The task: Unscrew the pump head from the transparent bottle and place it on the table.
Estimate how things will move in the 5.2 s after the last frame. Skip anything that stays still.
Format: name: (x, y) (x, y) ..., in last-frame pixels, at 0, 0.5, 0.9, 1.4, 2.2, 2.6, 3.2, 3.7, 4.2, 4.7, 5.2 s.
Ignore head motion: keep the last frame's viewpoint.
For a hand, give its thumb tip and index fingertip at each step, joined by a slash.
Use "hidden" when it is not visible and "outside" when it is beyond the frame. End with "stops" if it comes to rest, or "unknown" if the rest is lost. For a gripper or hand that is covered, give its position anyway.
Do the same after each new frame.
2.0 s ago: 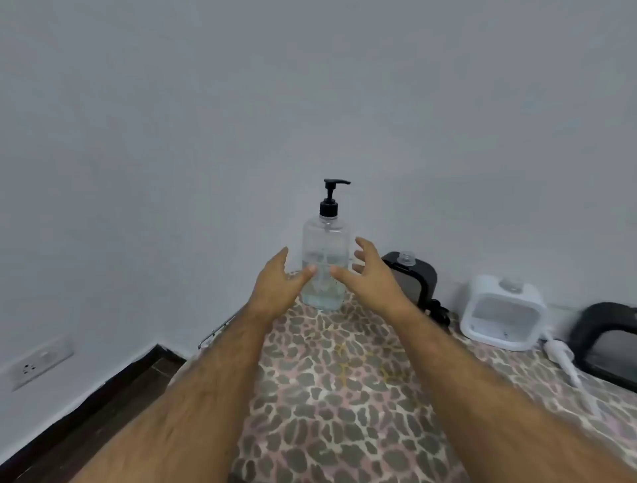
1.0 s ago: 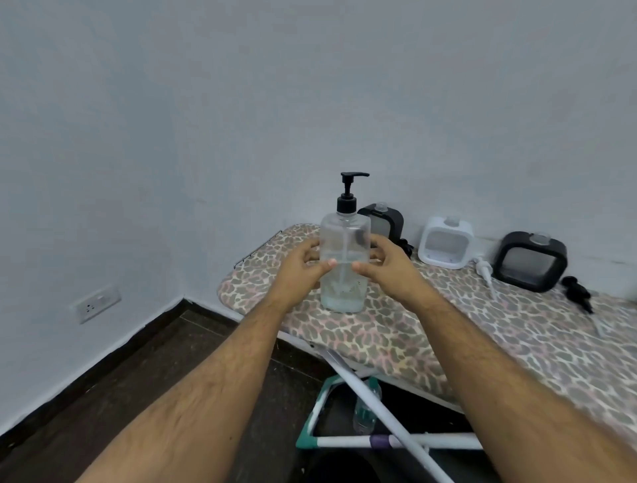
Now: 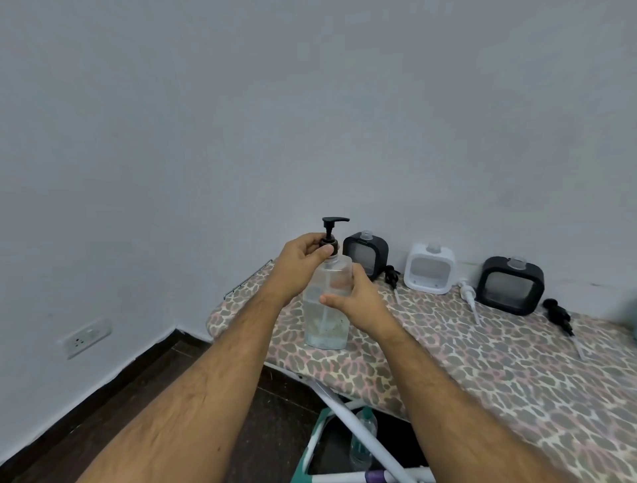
black pump head with long tube: (329, 240) (327, 240) (326, 242) (328, 241) (330, 238) (329, 238) (301, 176) (295, 148) (270, 134) (216, 140) (225, 215)
left hand: (328, 247)/(333, 238) (345, 245)/(322, 240) (321, 251)/(327, 238) (344, 248)/(335, 238) (341, 251)/(340, 235) (334, 254)/(331, 236) (313, 187)/(308, 175) (307, 160)/(299, 145) (284, 143)/(276, 129) (231, 141)/(225, 138) (237, 213)/(232, 220)

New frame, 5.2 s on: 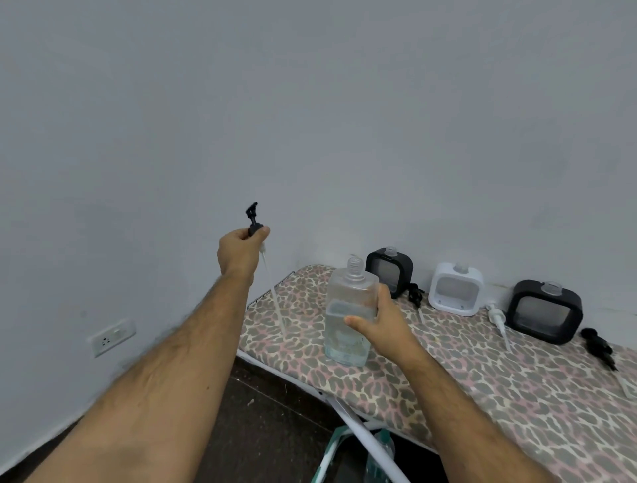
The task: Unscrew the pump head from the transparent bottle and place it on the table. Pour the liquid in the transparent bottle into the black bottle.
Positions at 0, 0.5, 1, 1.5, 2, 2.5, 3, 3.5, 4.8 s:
black pump head with long tube: (255, 227) (299, 281) (305, 300) hidden hidden hidden (305, 305) stops
black square bottle: (389, 273) (389, 273) (389, 273) (389, 273) (389, 273) (389, 273) (389, 273) (389, 273) (431, 300)
left hand: (266, 226)/(261, 232) (310, 284)/(298, 291) (313, 305)/(301, 311) (323, 268)/(336, 279) (351, 311)/(333, 285) (351, 310)/(332, 284) (362, 315)/(356, 313) (401, 271)/(388, 270) (402, 279)/(406, 279)
right hand: (345, 318)/(363, 284) (346, 318)/(362, 286) (345, 318)/(361, 287) (344, 319)/(361, 286) (357, 332)/(362, 301) (357, 329)/(358, 294) (388, 315)/(390, 302) (423, 287)/(426, 277) (449, 300)/(451, 281)

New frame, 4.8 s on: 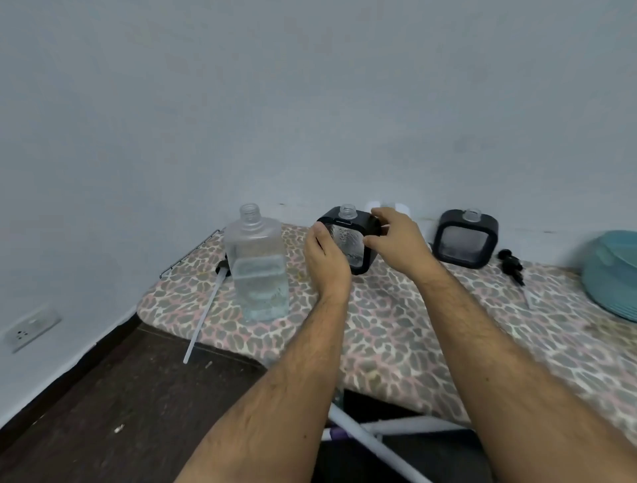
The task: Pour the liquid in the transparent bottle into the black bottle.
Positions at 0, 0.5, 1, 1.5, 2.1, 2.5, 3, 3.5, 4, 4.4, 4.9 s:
large transparent bottle: (258, 267) (258, 267) (258, 267) (258, 269) (270, 274) (292, 263) (316, 274) (322, 275) (323, 271) (324, 267) (323, 263)
black square bottle: (349, 242) (378, 296) (369, 293) (369, 293) (369, 294) (371, 293) (380, 297) stops
left hand: (316, 224)/(325, 223) (325, 271)/(347, 268) (308, 286)/(305, 280) (266, 282)/(250, 253) (294, 293)/(259, 255) (307, 290)/(275, 260) (311, 297)/(296, 258) (302, 293)/(304, 258) (299, 286)/(306, 250) (289, 279)/(307, 244) (287, 272)/(309, 238)
right hand: (368, 241)/(371, 220) (383, 307)/(388, 273) (361, 302)/(385, 264) (361, 301)/(386, 270) (360, 306)/(387, 276) (362, 306)/(391, 276) (371, 313)/(400, 286) stops

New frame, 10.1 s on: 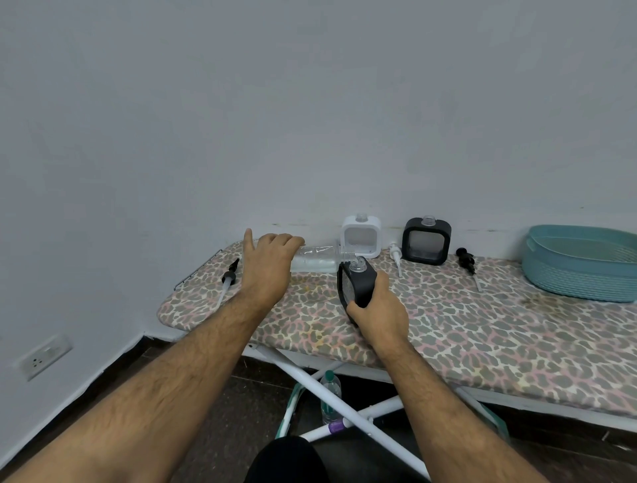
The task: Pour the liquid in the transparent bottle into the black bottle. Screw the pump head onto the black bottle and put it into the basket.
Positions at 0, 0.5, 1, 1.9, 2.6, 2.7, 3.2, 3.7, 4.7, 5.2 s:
large transparent bottle: (310, 258) (310, 257) (310, 260) (276, 266) (259, 274) stops
black square bottle: (356, 286) (356, 286) (357, 286) (356, 287) (356, 288) (357, 288) (351, 291) (328, 298) (324, 291) (324, 291)
left hand: (280, 265)/(301, 240) (279, 264)/(301, 239) (279, 270)/(300, 241) (289, 279)/(267, 258) (277, 284)/(239, 266) (275, 285)/(238, 267) (296, 297)/(290, 284) (328, 306)/(306, 274) (328, 299)/(308, 278) (329, 298)/(309, 277)
right hand: (352, 301)/(375, 276) (352, 301)/(375, 275) (352, 301)/(375, 275) (351, 301)/(372, 281) (353, 302)/(371, 280) (353, 302)/(371, 279) (353, 308)/(370, 257) (345, 304)/(347, 273) (330, 245)/(321, 241) (335, 270)/(334, 262)

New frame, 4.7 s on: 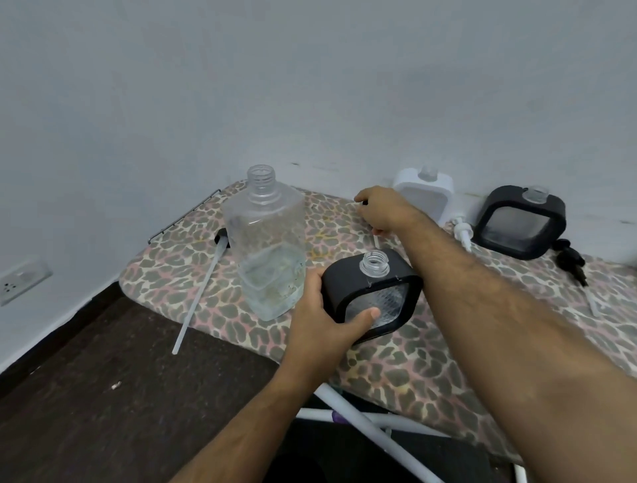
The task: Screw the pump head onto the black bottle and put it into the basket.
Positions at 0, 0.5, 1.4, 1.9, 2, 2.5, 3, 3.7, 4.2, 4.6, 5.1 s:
black square bottle: (372, 297) (373, 298) (372, 302) (372, 304) (373, 303) (370, 305) (372, 312) (372, 314) stops
black pump head with short tube: (368, 209) (369, 232) (460, 241) (406, 193) (397, 209) (379, 255) stops
left hand: (378, 311)/(348, 271) (379, 311)/(349, 271) (377, 313)/(352, 271) (376, 313)/(351, 268) (378, 313)/(351, 267) (378, 313)/(354, 266) (355, 294)/(343, 265) (345, 286)/(344, 265) stops
right hand: (372, 207)/(358, 198) (376, 247)/(377, 236) (449, 244)/(477, 214) (397, 204)/(443, 162) (388, 227)/(428, 185) (372, 270)/(402, 208) (369, 258)/(405, 195) (373, 264)/(401, 195) (369, 263)/(390, 200) (365, 264)/(404, 193) (376, 269)/(382, 211)

